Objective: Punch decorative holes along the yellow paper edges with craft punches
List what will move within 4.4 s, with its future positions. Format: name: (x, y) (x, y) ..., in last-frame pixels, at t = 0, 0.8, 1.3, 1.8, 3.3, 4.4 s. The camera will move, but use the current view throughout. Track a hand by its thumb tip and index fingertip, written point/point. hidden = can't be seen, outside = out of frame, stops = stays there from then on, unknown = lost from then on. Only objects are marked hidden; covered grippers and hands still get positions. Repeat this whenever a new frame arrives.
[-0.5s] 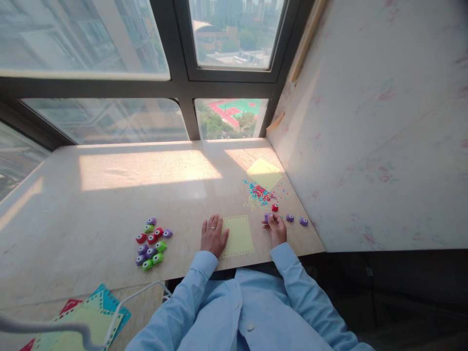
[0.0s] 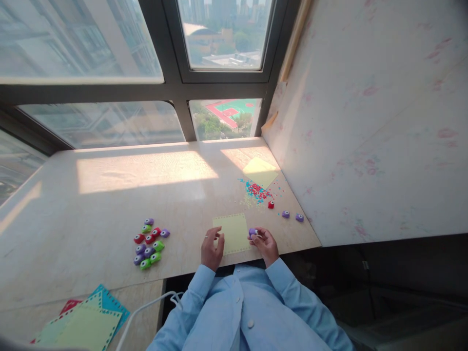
purple craft punch: (252, 232) (211, 233) (208, 224) (206, 226) (206, 226) (206, 221)
left hand: (222, 235)/(222, 228) (212, 233)/(213, 226) (205, 224)/(208, 216) (225, 246)/(225, 238) (234, 255)/(223, 235) (206, 223)/(205, 218)
right hand: (253, 235)/(255, 230) (243, 244)/(245, 238) (249, 245)/(251, 241) (249, 235)/(252, 227) (240, 223)/(236, 224) (243, 222)/(241, 226)

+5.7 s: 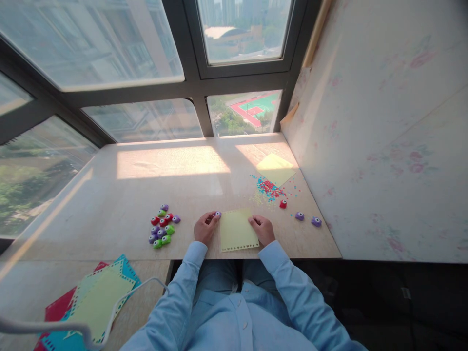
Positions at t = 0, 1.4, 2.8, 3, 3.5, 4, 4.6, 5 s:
left hand: (218, 216)/(217, 213) (220, 214)/(218, 216) (214, 209)/(215, 215) (217, 208)/(213, 219) (223, 208)/(209, 219) (223, 209)/(210, 219) stops
right hand: (250, 219)/(246, 221) (243, 224)/(240, 219) (248, 219)/(245, 209) (248, 218)/(246, 208) (252, 215)/(248, 209) stops

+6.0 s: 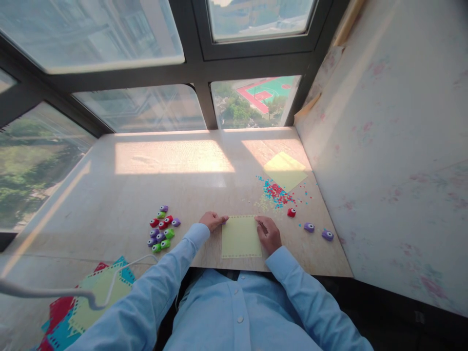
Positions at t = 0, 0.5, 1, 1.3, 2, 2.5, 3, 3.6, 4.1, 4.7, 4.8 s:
purple craft punch: hidden hidden (219, 221) (218, 221) (217, 221) hidden hidden (180, 229) stops
left hand: (228, 217)/(216, 222) (229, 217)/(216, 224) (222, 216)/(214, 226) (218, 218)/(212, 227) (220, 220)/(213, 229) (210, 219)/(204, 230) (200, 219)/(194, 230) (213, 223)/(213, 219) (222, 220)/(224, 222) (218, 215)/(218, 221) (216, 216)/(216, 221)
right hand: (261, 225)/(255, 220) (259, 225)/(254, 220) (258, 225)/(253, 221) (259, 225)/(254, 220) (259, 223)/(263, 212) (263, 221)/(265, 214) stops

